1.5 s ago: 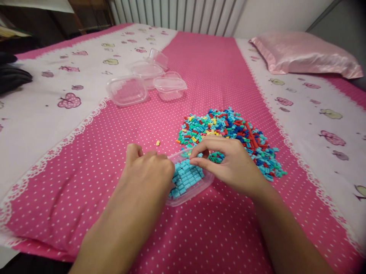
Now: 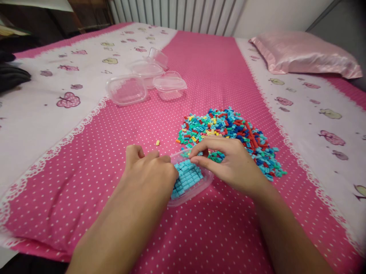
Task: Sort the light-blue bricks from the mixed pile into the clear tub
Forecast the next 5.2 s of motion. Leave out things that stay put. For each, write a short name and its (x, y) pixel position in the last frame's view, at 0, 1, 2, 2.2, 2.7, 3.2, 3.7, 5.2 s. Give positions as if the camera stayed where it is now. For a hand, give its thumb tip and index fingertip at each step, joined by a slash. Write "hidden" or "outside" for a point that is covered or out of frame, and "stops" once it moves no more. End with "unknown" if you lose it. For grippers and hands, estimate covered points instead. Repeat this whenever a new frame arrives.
small light-blue brick: hidden hidden (187, 161) (187, 161) (172, 178) hidden hidden hidden
left hand: (163, 173)/(162, 189) (179, 161)/(187, 160) (183, 157)/(183, 162) (184, 160)/(183, 164) (172, 172)/(174, 179) (168, 171)/(169, 179) (168, 172)/(171, 181) (171, 173)/(173, 179)
right hand: (188, 158)/(192, 162) (188, 162)/(191, 164) (182, 163)/(191, 165) (182, 164)/(191, 165) (184, 158)/(185, 160) stops

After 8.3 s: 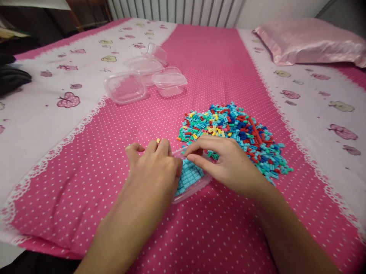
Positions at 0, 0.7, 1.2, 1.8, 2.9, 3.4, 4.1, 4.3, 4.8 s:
small light-blue brick: hidden hidden hidden hidden hidden hidden hidden (202, 127) (201, 174)
left hand: (172, 169)/(174, 177) (160, 172)/(169, 181) (150, 148)/(152, 151) (177, 149)/(179, 155) (188, 135)/(191, 159) (204, 67)/(196, 92) (199, 100)/(197, 113) (195, 101)/(193, 113) (194, 102)/(192, 114)
right hand: (186, 156)/(186, 162) (188, 154)/(188, 160) (216, 129)/(212, 129) (213, 127)/(207, 127) (228, 94)/(221, 93) (202, 121)/(197, 113) (203, 125)/(202, 126) (203, 125)/(204, 126) (207, 168)/(200, 173)

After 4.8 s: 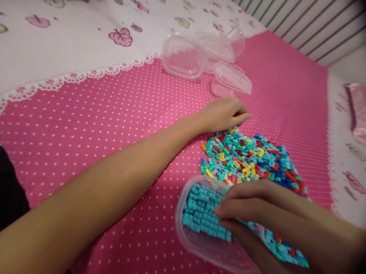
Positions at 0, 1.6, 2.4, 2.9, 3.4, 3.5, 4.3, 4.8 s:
left hand: (249, 116)/(235, 128) (240, 123)/(234, 127) (252, 145)/(253, 134) (241, 145)/(259, 137) (246, 139)/(250, 139) (248, 138)/(251, 138) (242, 139)/(254, 139) (249, 139)/(251, 137)
right hand: (231, 214)/(221, 217) (292, 156)/(291, 155) (243, 148)/(253, 130) (254, 143)/(252, 132) (276, 136)/(261, 139) (278, 137)/(264, 137) (281, 140)/(266, 137) (279, 137)/(281, 138)

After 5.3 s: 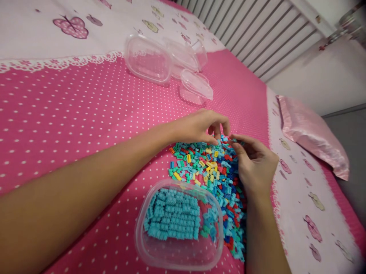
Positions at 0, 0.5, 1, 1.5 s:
small light-blue brick: (231, 142) (214, 169) (185, 217) (181, 213)
left hand: (214, 144)/(226, 139) (208, 144)/(210, 143) stops
right hand: (232, 143)/(232, 136) (214, 185)/(198, 193) (196, 215)/(186, 225) (192, 214)/(187, 215)

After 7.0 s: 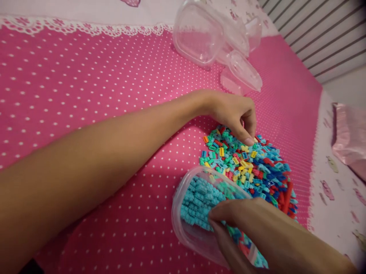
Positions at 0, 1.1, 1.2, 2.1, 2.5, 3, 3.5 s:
left hand: (247, 146)/(246, 146) (239, 137)/(246, 140) (232, 137)/(241, 140) (234, 130)/(238, 133) (225, 141)/(233, 139) (228, 146)/(231, 139) (230, 139)/(234, 142)

